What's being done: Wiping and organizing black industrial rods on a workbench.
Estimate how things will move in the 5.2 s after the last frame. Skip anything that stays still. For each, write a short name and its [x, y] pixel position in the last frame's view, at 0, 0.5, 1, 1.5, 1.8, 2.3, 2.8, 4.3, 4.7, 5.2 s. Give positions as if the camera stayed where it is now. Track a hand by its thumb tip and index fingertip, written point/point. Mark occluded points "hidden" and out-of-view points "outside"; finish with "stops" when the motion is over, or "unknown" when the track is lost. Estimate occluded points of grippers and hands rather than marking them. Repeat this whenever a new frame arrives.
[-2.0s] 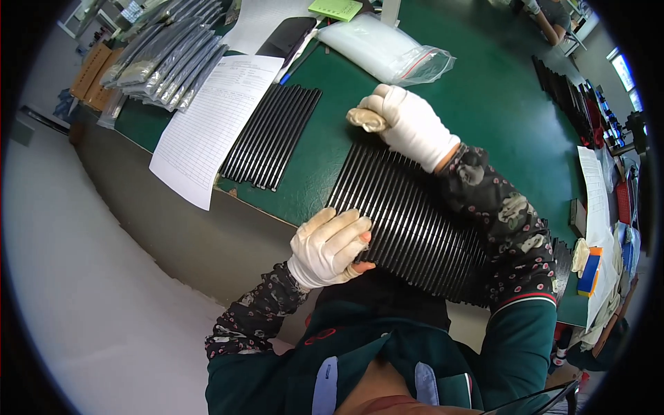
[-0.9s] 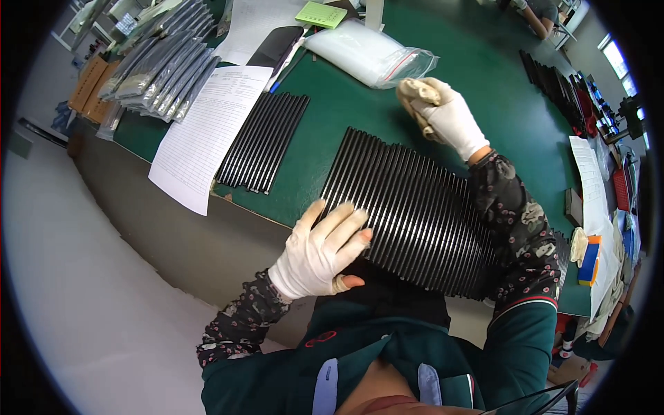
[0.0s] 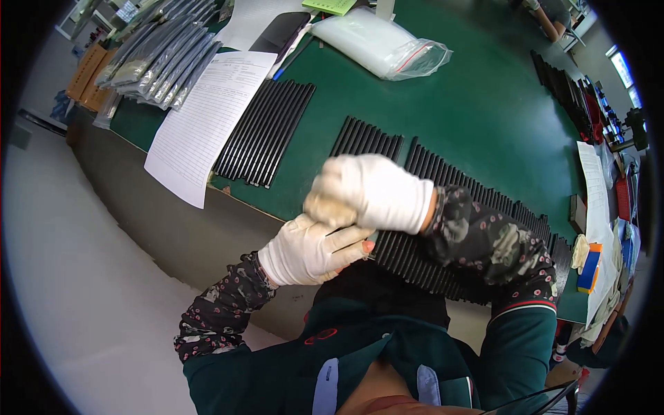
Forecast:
crumpled beige wiping cloth: [330, 209] [341, 128] [373, 110] [426, 101] [430, 111] [332, 165] [344, 109] [393, 242] [415, 136] [408, 148]
row of black rods: [407, 213] [402, 215] [420, 209] [422, 216] [414, 217] [397, 222] [403, 204] [428, 216] [420, 208] [418, 209]
left hand: [355, 258]/[368, 241] [351, 245]/[368, 235] [357, 255]/[378, 242] [356, 293]/[386, 250] [337, 278]/[366, 234] [336, 262]/[361, 248] [344, 248]/[360, 234] [379, 294]/[415, 270] [379, 281]/[410, 263] [382, 272]/[401, 262]
right hand: [351, 172]/[339, 159] [352, 146]/[341, 132] [380, 120]/[370, 109] [422, 102]/[421, 89] [433, 110]/[427, 95] [344, 172]/[330, 150] [342, 106]/[343, 101] [391, 241]/[383, 221] [415, 153]/[405, 132] [406, 158]/[402, 143]

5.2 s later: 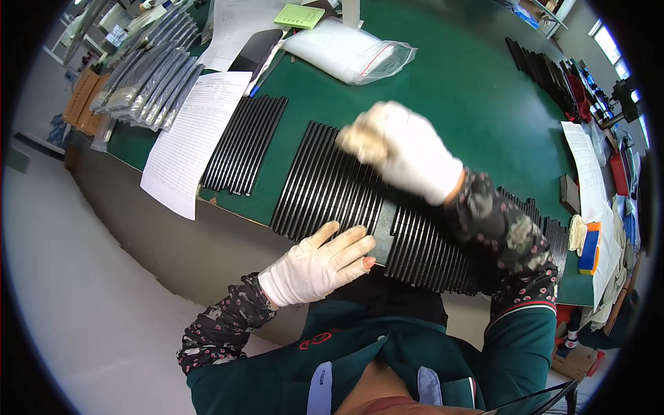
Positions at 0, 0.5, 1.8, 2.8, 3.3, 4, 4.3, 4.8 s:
crumpled beige wiping cloth: [362, 143] [349, 149] [447, 114] [401, 129] [352, 239] [499, 135] [488, 133] [433, 259]
row of black rods: [382, 203] [380, 200] [416, 212] [398, 203] [392, 204] [432, 218] [441, 227] [432, 217]
left hand: [351, 270]/[367, 259] [352, 261]/[369, 246] [393, 276]/[408, 262] [390, 271]/[394, 260] [386, 268]/[391, 259] [401, 297]/[422, 270] [425, 323]/[464, 286] [424, 289]/[445, 277]
right hand: [361, 153]/[355, 139] [350, 153]/[345, 143] [443, 117]/[444, 99] [396, 152]/[397, 151] [355, 227]/[354, 220] [495, 145]/[493, 135] [492, 139]/[488, 129] [442, 243]/[435, 233]

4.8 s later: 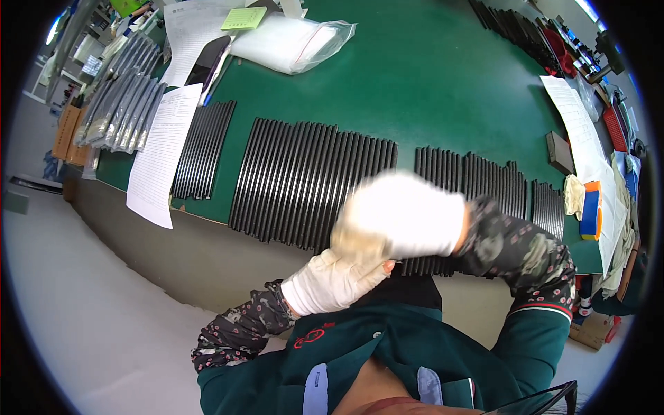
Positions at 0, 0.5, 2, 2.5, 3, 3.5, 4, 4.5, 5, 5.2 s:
crumpled beige wiping cloth: [359, 243] [352, 128] [470, 103] [479, 140] [392, 239] [422, 128] [420, 215] [444, 145] [529, 152] [540, 159]
row of black rods: [368, 197] [356, 192] [415, 214] [412, 209] [393, 195] [403, 197] [415, 206] [429, 202] [442, 217] [452, 214]
left hand: [370, 276]/[387, 262] [377, 268]/[379, 258] [412, 298]/[431, 277] [412, 309]/[452, 275] [416, 285]/[432, 270] [429, 279]/[444, 267] [430, 292]/[453, 274] [440, 284]/[460, 270] [479, 304]/[514, 270] [458, 308]/[499, 266]
right hand: [366, 225]/[359, 214] [355, 137]/[345, 115] [465, 102]/[465, 90] [477, 146]/[475, 127] [405, 222]/[389, 208] [426, 149]/[417, 127] [428, 211]/[418, 197] [451, 150]/[445, 129] [527, 151]/[531, 137] [539, 158]/[540, 149]

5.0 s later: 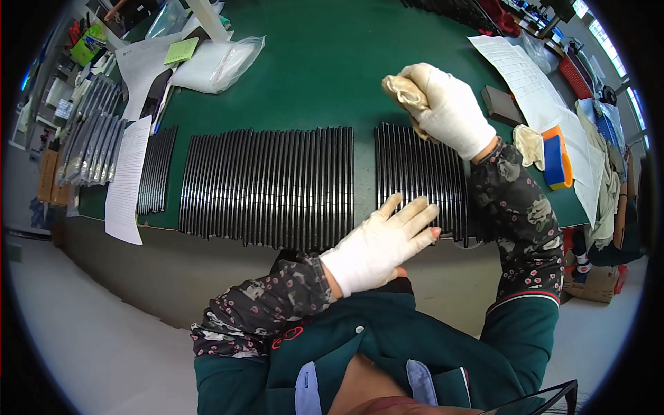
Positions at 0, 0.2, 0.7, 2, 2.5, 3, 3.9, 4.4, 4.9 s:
crumpled beige wiping cloth: [406, 95] [428, 100] [345, 122] [358, 126] [456, 89] [418, 214] [401, 87] [421, 96] [433, 110]
row of black rods: [330, 187] [335, 181] [316, 181] [338, 180] [360, 185] [355, 178] [353, 172] [359, 174] [360, 178]
left hand: [401, 274]/[434, 230] [373, 279]/[406, 227] [367, 282]/[402, 243] [379, 284]/[414, 245] [455, 267]/[481, 224] [419, 280]/[451, 240] [421, 267]/[458, 229] [424, 270]/[461, 234] [428, 269]/[467, 234]
right hand: [400, 95]/[403, 80] [426, 99]/[426, 89] [347, 130]/[341, 111] [369, 126]/[360, 113] [450, 86]/[455, 76] [419, 212]/[417, 198] [403, 96]/[401, 82] [425, 99]/[416, 87] [428, 115]/[429, 108]

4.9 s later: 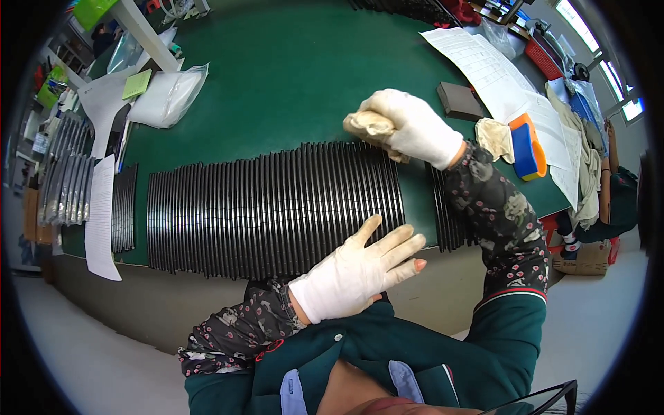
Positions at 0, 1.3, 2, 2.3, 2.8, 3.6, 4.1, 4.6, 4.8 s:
crumpled beige wiping cloth: [370, 127] [319, 177] [289, 145] [287, 264] [261, 146] [251, 185] [245, 124] [501, 101] [536, 131]
row of black rods: [295, 212] [283, 203] [263, 222] [249, 217] [240, 212] [242, 210] [242, 221] [322, 225] [345, 214]
left hand: [377, 299]/[417, 262] [379, 292]/[420, 243] [372, 311]/[409, 269] [307, 292]/[325, 272] [307, 279]/[316, 259] [303, 286]/[320, 259] [314, 295]/[328, 272] [357, 324]/[405, 278] [470, 282]/[507, 246]
right hand: [363, 134]/[366, 125] [331, 185]/[319, 171] [287, 152]/[287, 134] [287, 254]/[277, 245] [275, 144]/[264, 136] [246, 191]/[251, 173] [234, 127]/[240, 118] [503, 79]/[485, 59] [546, 115]/[534, 95]

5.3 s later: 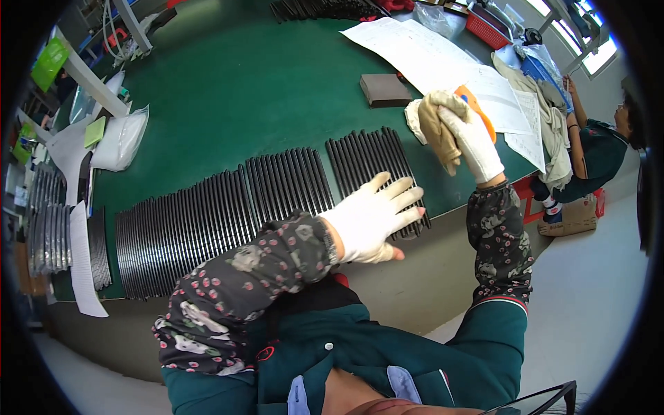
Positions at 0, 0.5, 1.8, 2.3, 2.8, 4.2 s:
crumpled beige wiping cloth: [439, 127] [394, 186] [313, 164] [300, 131] [432, 137] [385, 173]
row of black rods: [259, 210] [259, 204] [257, 199] [257, 206] [308, 217] [312, 212]
left hand: [395, 254]/[419, 210] [387, 268]/[424, 229] [380, 258]/[417, 219] [385, 264]/[422, 226] [390, 164]/[403, 143] [389, 151]/[406, 132]
right hand: [438, 109]/[432, 99] [386, 188]/[384, 173] [314, 161]/[317, 158] [296, 134]/[302, 124] [432, 144]/[424, 121] [395, 172]/[380, 160]

